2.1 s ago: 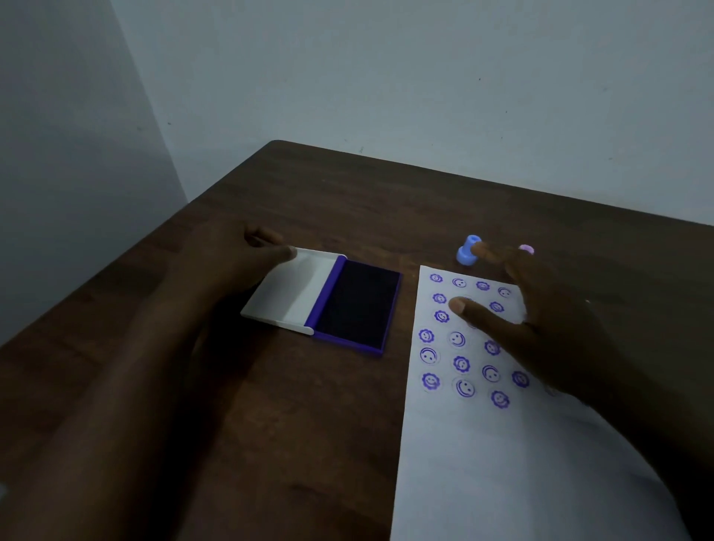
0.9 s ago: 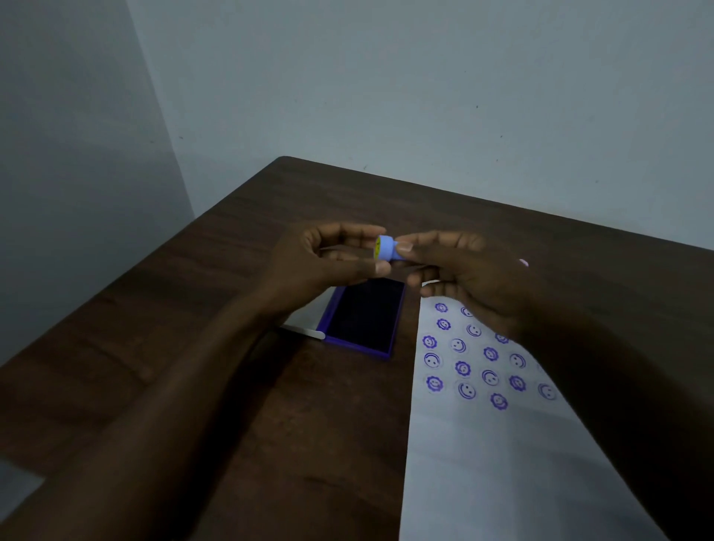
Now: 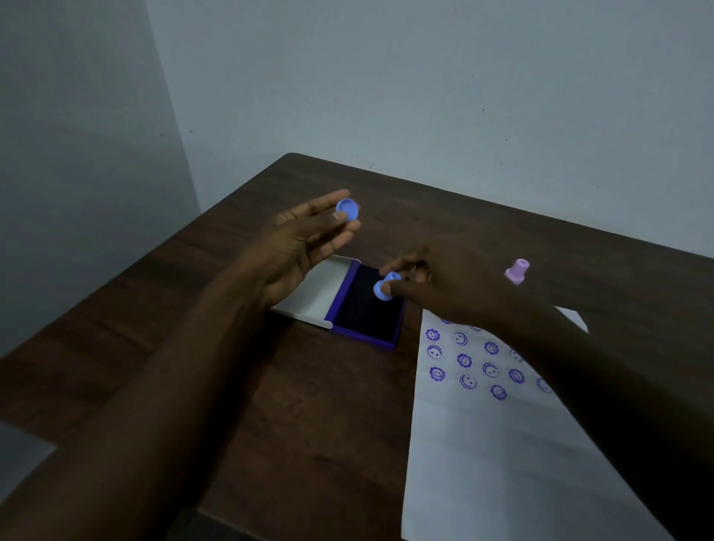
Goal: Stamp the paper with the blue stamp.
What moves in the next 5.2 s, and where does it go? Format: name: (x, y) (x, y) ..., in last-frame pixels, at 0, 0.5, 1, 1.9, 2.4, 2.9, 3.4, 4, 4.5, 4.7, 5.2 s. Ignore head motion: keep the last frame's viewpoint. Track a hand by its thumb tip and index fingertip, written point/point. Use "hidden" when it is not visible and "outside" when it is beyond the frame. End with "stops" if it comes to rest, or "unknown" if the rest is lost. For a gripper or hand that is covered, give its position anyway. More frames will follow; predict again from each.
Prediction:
blue stamp: (387, 286) (378, 294) (378, 293) (394, 277) (548, 371) (540, 388) (537, 396) (534, 397) stops
blue round stamp cap: (347, 210) (342, 222) (347, 228) (344, 226) (363, 231) (364, 233) stops
left hand: (342, 216)/(346, 194) (333, 211)/(343, 211) (337, 215)/(348, 216) (337, 212)/(345, 213) (354, 214)/(363, 212) (353, 215)/(366, 214) (354, 217)/(366, 216) stops
right hand: (382, 281)/(378, 269) (372, 296)/(366, 281) (370, 298)/(364, 284) (390, 283)/(387, 256) (540, 379)/(541, 347) (535, 393)/(539, 357) (530, 404)/(534, 368) (529, 403)/(523, 380) (530, 403)/(522, 377) (528, 405)/(522, 379) (531, 405)/(520, 383)

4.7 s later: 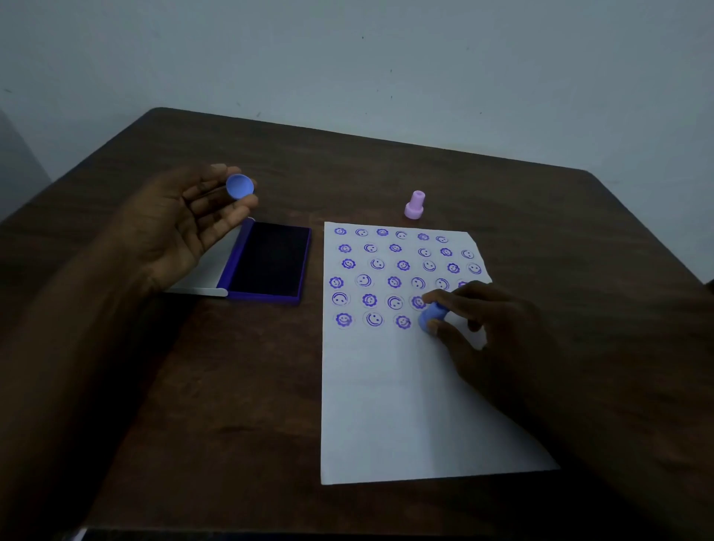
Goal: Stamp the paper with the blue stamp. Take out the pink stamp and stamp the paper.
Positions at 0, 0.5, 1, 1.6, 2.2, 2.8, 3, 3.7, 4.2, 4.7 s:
blue stamp: (432, 316) (430, 316) (428, 314) (490, 245) (323, 196) (313, 195) (315, 203) (354, 179) (348, 201) (348, 198)
blue round stamp cap: (240, 186) (244, 189) (235, 184) (235, 181) (272, 195) (285, 195) (291, 204) (347, 187) (345, 210) (346, 213)
left hand: (220, 166)/(236, 165) (224, 168)/(239, 168) (221, 167)/(237, 166) (222, 164)/(238, 162) (273, 203)/(290, 180) (290, 210)/(310, 185) (299, 215)/(311, 187) (272, 180)/(283, 171) (272, 180)/(287, 173) (273, 184)/(287, 177)
right hand: (430, 324)/(423, 302) (432, 324)/(422, 306) (431, 327)/(421, 307) (488, 253)/(502, 215) (341, 209)/(343, 179) (329, 213)/(336, 185) (330, 217)/(334, 188) (358, 179)/(357, 164) (352, 206)/(353, 193) (406, 169)/(404, 161)

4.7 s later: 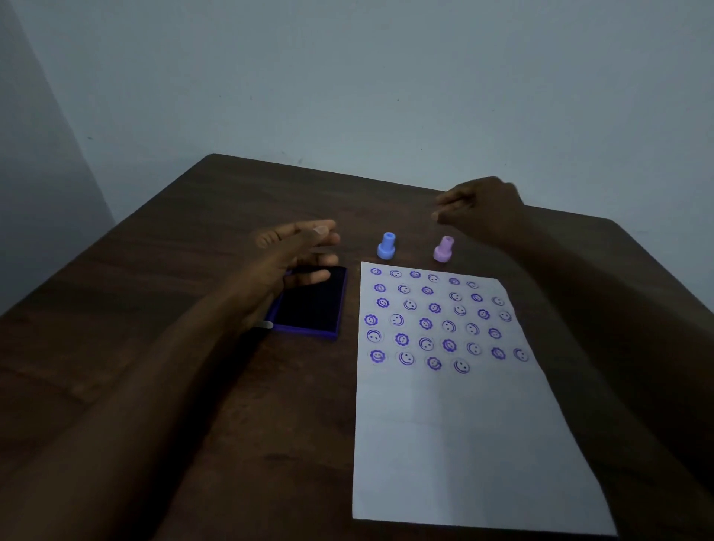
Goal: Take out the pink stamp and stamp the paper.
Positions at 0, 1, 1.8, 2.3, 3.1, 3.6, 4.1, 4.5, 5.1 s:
pink stamp: (444, 249) (363, 248) (317, 291) (313, 293) (312, 292) (316, 291) (487, 279) (497, 346) (495, 358)
pink round stamp cap: (442, 258) (350, 248) (303, 212) (301, 216) (300, 213) (301, 213) (350, 232) (357, 239) (359, 242)
left hand: (322, 228)/(334, 222) (345, 260)/(346, 230) (296, 212)/(306, 201) (291, 212)/(306, 205) (291, 209)/(307, 203) (289, 209)/(307, 200) (340, 227)/(358, 220) (342, 232)/(366, 227) (350, 235)/(368, 229)
right hand: (437, 216)/(436, 209) (372, 258)/(365, 237) (315, 291)/(315, 282) (309, 290)/(313, 294) (308, 287)/(311, 285) (311, 288)/(315, 287) (479, 282)/(483, 260) (488, 350)/(492, 329) (487, 360)/(490, 339)

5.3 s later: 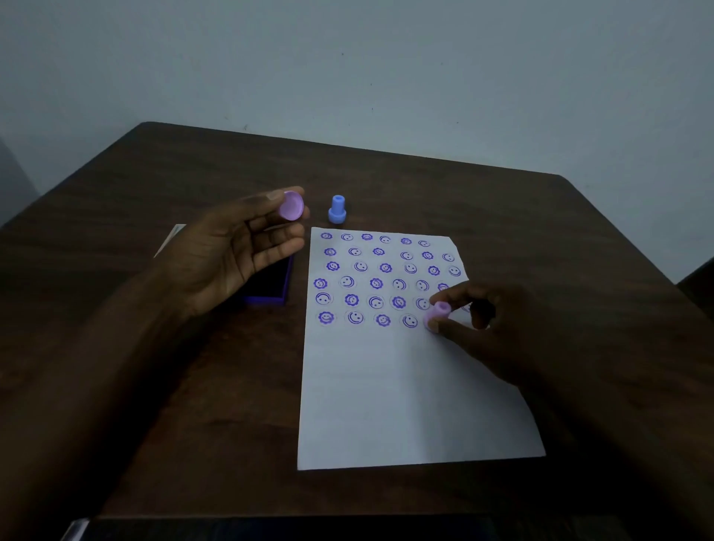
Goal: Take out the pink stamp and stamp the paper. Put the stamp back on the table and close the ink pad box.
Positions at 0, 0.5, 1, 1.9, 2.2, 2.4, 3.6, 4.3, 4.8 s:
pink stamp: (437, 313) (436, 316) (437, 314) (437, 315) (454, 234) (372, 222) (386, 182) (367, 207) (372, 214)
pink round stamp cap: (291, 205) (291, 207) (290, 206) (288, 207) (291, 209) (297, 220) (373, 187) (364, 217) (370, 223)
left hand: (280, 198)/(302, 191) (273, 202)/(302, 196) (274, 199)/(303, 194) (273, 203)/(301, 195) (286, 209)/(302, 194) (292, 230)/(304, 202) (273, 195)/(278, 182) (247, 193)/(254, 188) (248, 194)/(253, 190)
right hand: (427, 317)/(433, 310) (425, 321)/(431, 310) (423, 320)/(429, 311) (423, 328)/(428, 313) (458, 246)/(452, 220) (369, 245)/(371, 210) (387, 185)/(387, 162) (368, 206)/(367, 197) (374, 215)/(373, 208)

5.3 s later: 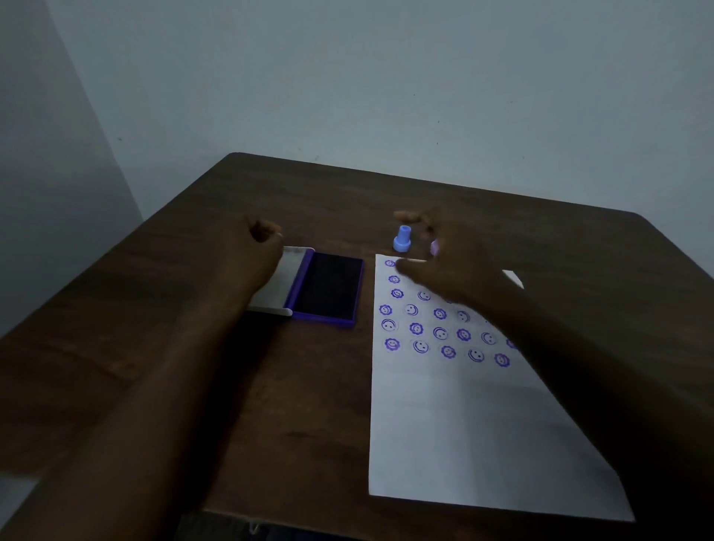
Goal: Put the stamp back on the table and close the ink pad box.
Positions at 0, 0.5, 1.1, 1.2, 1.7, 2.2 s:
purple ink pad box with white lid: (305, 284) (301, 284) (321, 279) (326, 279) (338, 285) (337, 285)
left hand: (278, 231)/(277, 224) (255, 248)/(246, 260) (331, 222)/(304, 206) (358, 236)/(313, 223) (373, 284)/(317, 229) (366, 256)/(332, 240)
right hand: (394, 261)/(397, 215) (336, 315)/(356, 237) (339, 317)/(365, 234) (340, 315)/(372, 225) (353, 325)/(388, 211) (368, 297)/(385, 236)

